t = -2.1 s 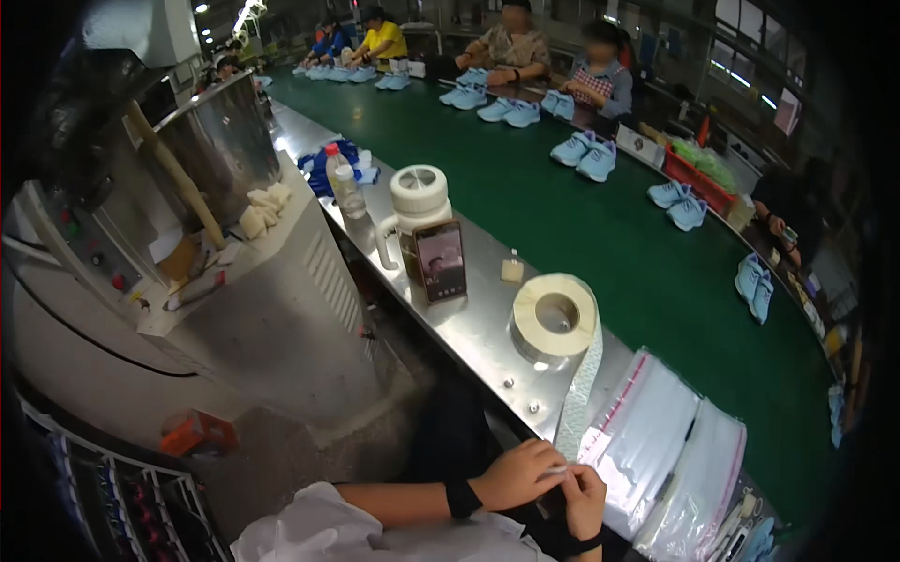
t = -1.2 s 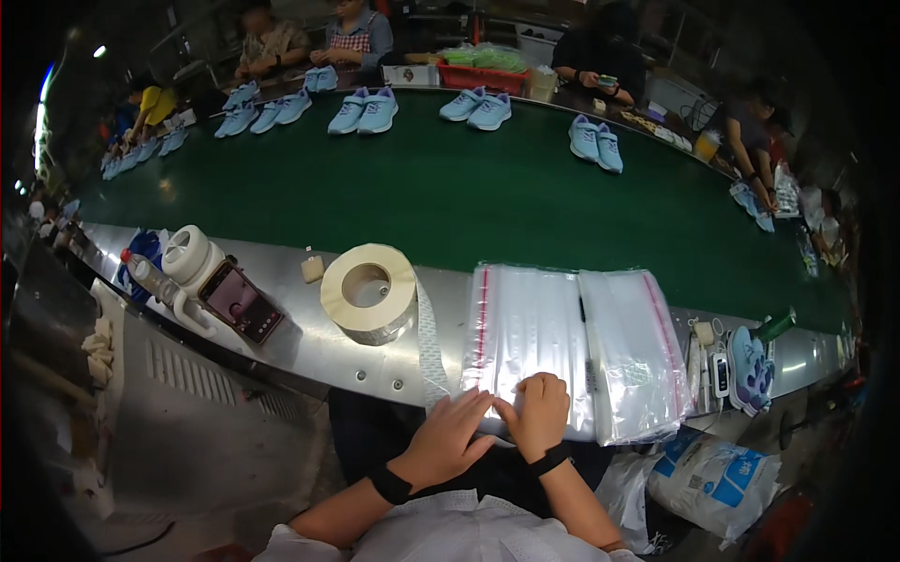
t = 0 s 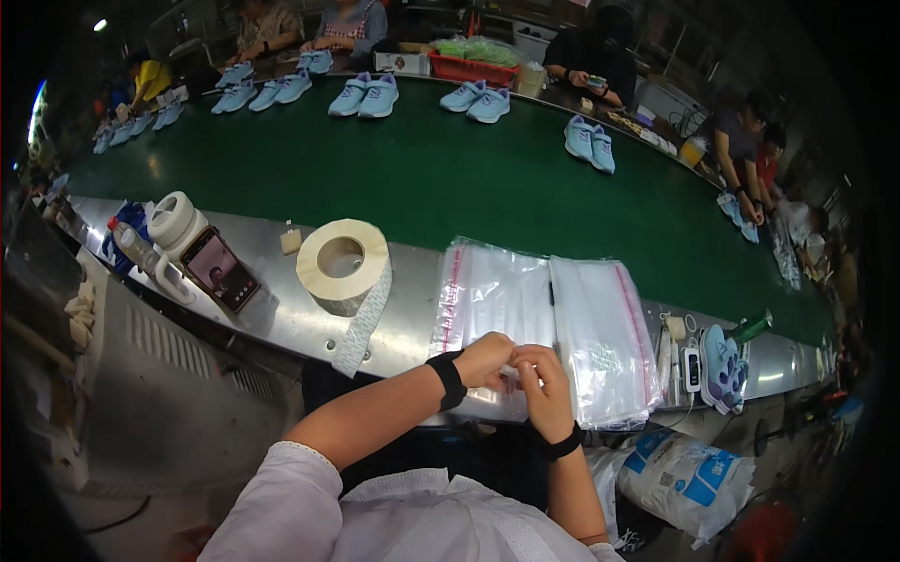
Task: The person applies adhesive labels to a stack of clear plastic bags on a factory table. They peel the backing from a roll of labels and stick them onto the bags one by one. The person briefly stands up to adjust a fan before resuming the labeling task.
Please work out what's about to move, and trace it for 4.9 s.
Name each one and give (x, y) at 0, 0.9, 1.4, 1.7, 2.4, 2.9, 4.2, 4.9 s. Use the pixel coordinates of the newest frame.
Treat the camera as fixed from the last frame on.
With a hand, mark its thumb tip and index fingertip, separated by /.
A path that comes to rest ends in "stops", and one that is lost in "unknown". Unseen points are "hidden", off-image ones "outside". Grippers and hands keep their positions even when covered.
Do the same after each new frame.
clear plastic bag: (495, 323) (605, 346) (603, 343) (603, 343) (603, 343) (603, 343) (603, 343) hidden
clear plastic bag: hidden (498, 334) (498, 334) (498, 334) (498, 334) (498, 334) (500, 326) (605, 347)
small white label: hidden hidden hidden hidden (422, 407) (414, 411) (516, 364) hidden
left hand: (517, 362)/(520, 365) (371, 401)/(366, 389) (414, 389)/(425, 382) (392, 345)/(409, 353) (425, 413)/(424, 400) (396, 397)/(408, 388) (524, 355)/(528, 367) (323, 376)/(318, 367)
right hand: (520, 368)/(518, 362) (651, 404)/(659, 399) (446, 410)/(438, 406) (450, 405)/(450, 412) (430, 418)/(430, 412) (432, 415)/(438, 417) (528, 371)/(524, 371) (642, 406)/(647, 405)

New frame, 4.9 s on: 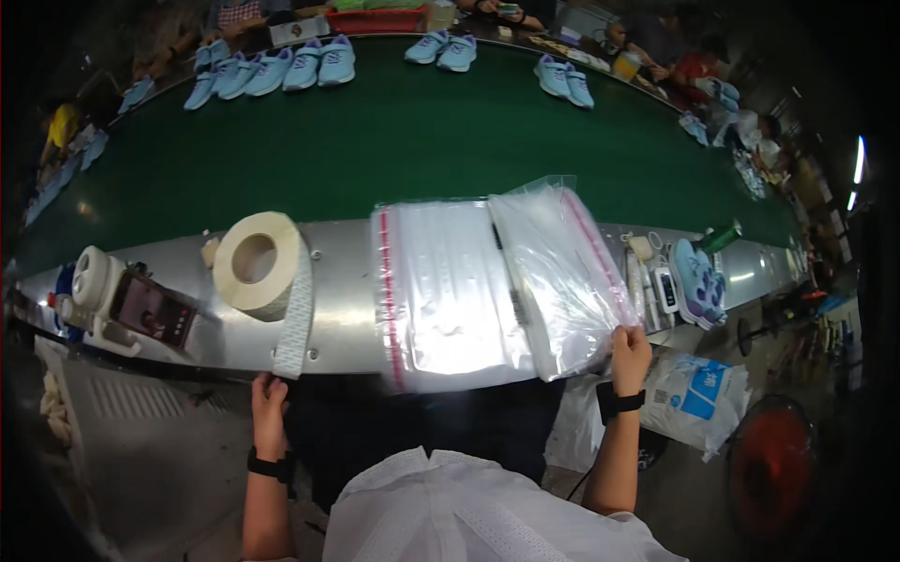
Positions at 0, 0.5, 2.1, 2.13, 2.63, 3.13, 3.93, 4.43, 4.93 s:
roll of adhesive labels: (259, 266) (261, 269) (238, 278) (239, 278) (245, 277) (252, 271) stops
small white label: hidden hidden (385, 401) (387, 400) (388, 401) (358, 368) (433, 288) hidden hidden
left hand: (281, 384)/(275, 375) (401, 389)/(410, 386) (387, 412)/(385, 395) (386, 412)/(385, 395) (389, 413)/(383, 397) (348, 381)/(352, 369) (426, 300)/(436, 307) (453, 293)/(471, 314) (274, 397)/(279, 388)
right hand: (617, 333)/(621, 331) (445, 394)/(441, 385) (389, 406)/(404, 403) (389, 406)/(403, 403) (390, 400)/(401, 400) (410, 402)/(424, 396) (462, 332)/(460, 336) (456, 357)/(458, 337) (541, 305)/(537, 310)

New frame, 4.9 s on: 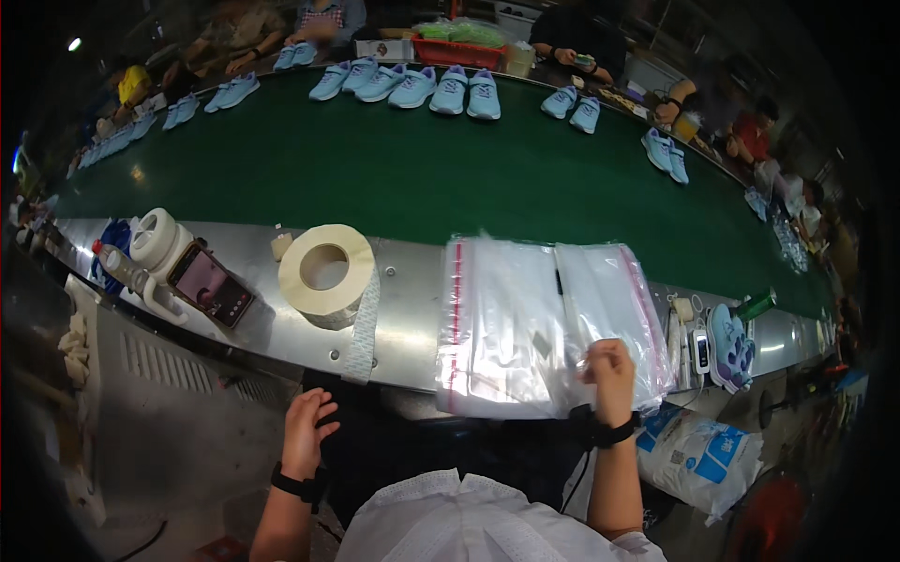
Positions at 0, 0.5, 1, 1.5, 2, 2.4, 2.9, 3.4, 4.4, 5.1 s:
clear plastic bag: (517, 332) (615, 336) (614, 332) (614, 332) (614, 332) (614, 332) (614, 332) (614, 332) hidden hidden
clear plastic bag: hidden (510, 330) (510, 330) (510, 330) (510, 330) (510, 326) (506, 328) (509, 323) (615, 331) (615, 331)
small white label: hidden hidden hidden hidden (432, 405) (470, 346) (472, 340) (510, 358) hidden hidden
left hand: (322, 395)/(327, 388) (384, 411)/(384, 408) (428, 394)/(441, 390) (422, 386)/(409, 365) (420, 398)/(426, 395) (451, 342)/(463, 343) (480, 335)/(486, 337) (499, 337)/(509, 350) (445, 408)/(454, 405) (423, 394)/(424, 385)
right hand: (595, 352)/(589, 356) (658, 379)/(651, 384) (500, 419)/(500, 407) (455, 418)/(457, 420) (439, 410)/(444, 414) (498, 374)/(509, 378) (536, 368)/(534, 372) (505, 406)/(511, 386) (530, 419)/(524, 412) (431, 396)/(431, 396)

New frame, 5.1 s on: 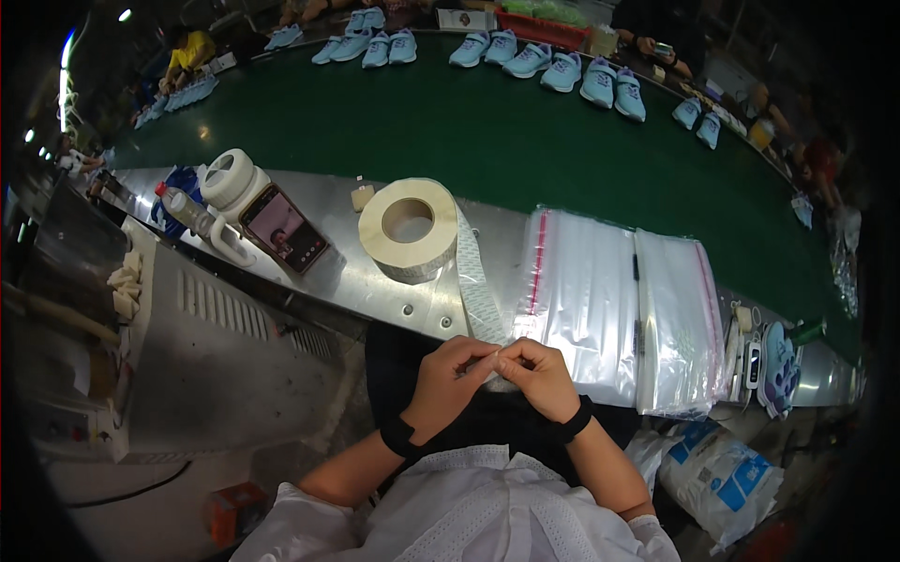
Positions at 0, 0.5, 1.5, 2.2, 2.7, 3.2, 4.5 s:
clear plastic bag: (579, 306) (579, 306) (583, 301) (672, 329) stops
small white label: (496, 360) (532, 352) (590, 336) hidden hidden hidden hidden
small white label: hidden hidden hidden hidden (521, 388) (542, 418) (530, 353)
left hand: (492, 360)/(493, 352) (543, 399)/(543, 355) (588, 320)/(592, 332) (395, 355)/(383, 341) (512, 374)/(523, 375) (422, 280)/(431, 278) (513, 337)/(530, 336)
right hand: (498, 363)/(498, 364) (566, 348)/(579, 347) (562, 387)/(578, 358) (711, 394)/(703, 402) (548, 395)/(542, 388) (552, 400)/(555, 408) (565, 362)/(580, 357)

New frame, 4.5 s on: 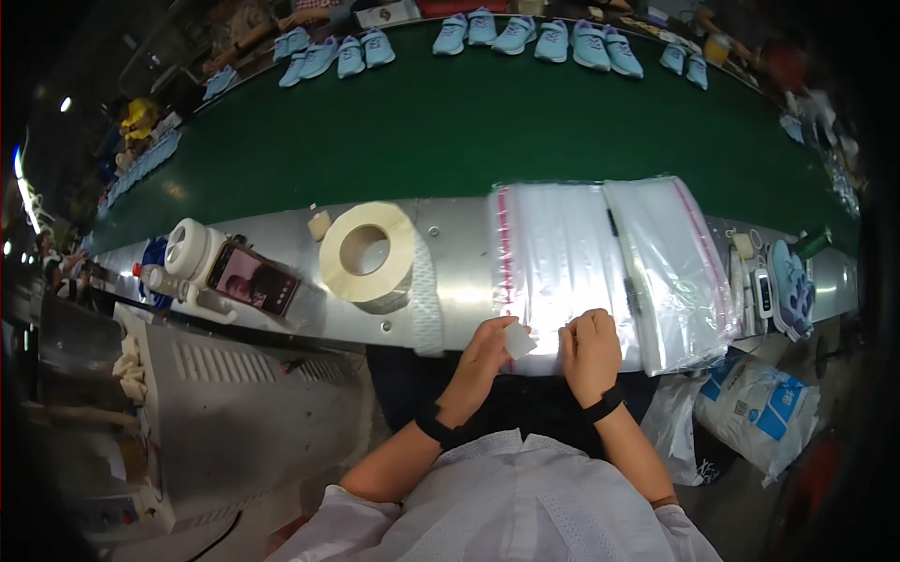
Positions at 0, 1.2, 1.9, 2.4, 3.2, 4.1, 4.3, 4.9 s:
clear plastic bag: (562, 274) (575, 280) (677, 259) (668, 272) stops
small white label: (517, 340) (556, 326) hidden hidden hidden hidden hidden hidden
left hand: (495, 328)/(515, 321) (546, 306)/(556, 316) (502, 352)/(508, 335) (436, 363)/(425, 355) (402, 308)/(398, 300) (488, 371)/(486, 351) (477, 364)/(476, 346) (473, 373)/(470, 352)
right hand: (559, 339)/(573, 331) (569, 369)/(568, 346) (740, 303)/(731, 315) (665, 335)/(661, 335) (541, 400)/(552, 407) (512, 399)/(510, 395) (504, 400)/(505, 395) (500, 386)/(497, 387)

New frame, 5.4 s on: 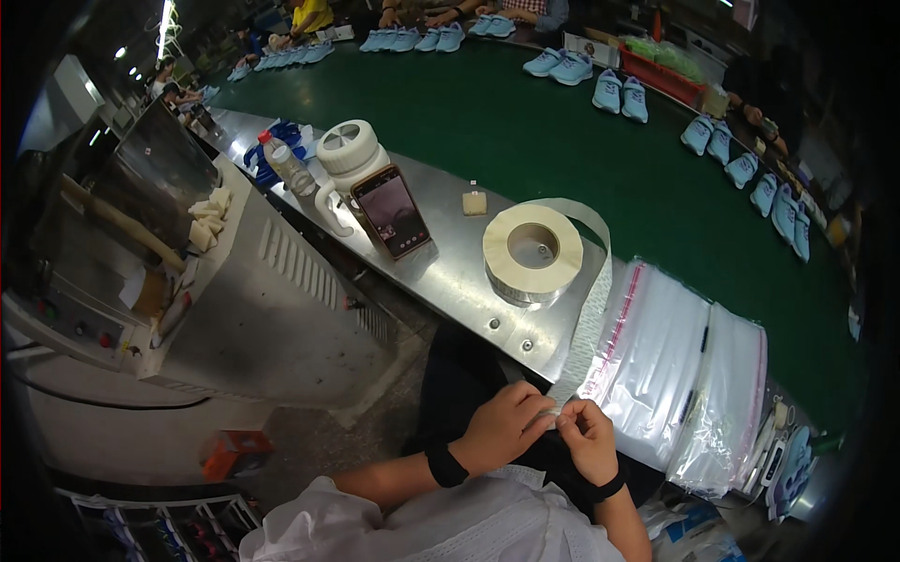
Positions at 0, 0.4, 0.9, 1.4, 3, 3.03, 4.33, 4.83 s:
roll of adhesive labels: (533, 253) (533, 252) (537, 255) (537, 255) (543, 255) (543, 255) (555, 262) (545, 250)
clear plastic bag: (648, 362) (648, 362) (648, 362) (648, 362) (653, 354) (654, 355) (727, 405) (727, 405)
small white label: (553, 414) (550, 417) (556, 417) (552, 411) (653, 388) (651, 387) hidden hidden
left hand: (551, 417)/(550, 397) (553, 417)/(554, 400) (554, 414)/(554, 405) (549, 415)/(555, 403) (650, 385)/(652, 396) (647, 382)/(648, 396) (570, 404)/(576, 406) (505, 308)/(509, 301)
right hand: (558, 420)/(561, 418) (556, 421)/(557, 419) (557, 419)/(562, 417) (557, 414)/(560, 414) (644, 415)/(651, 414) (635, 421)/(645, 417) (583, 432)/(579, 430) (572, 481)/(575, 484)

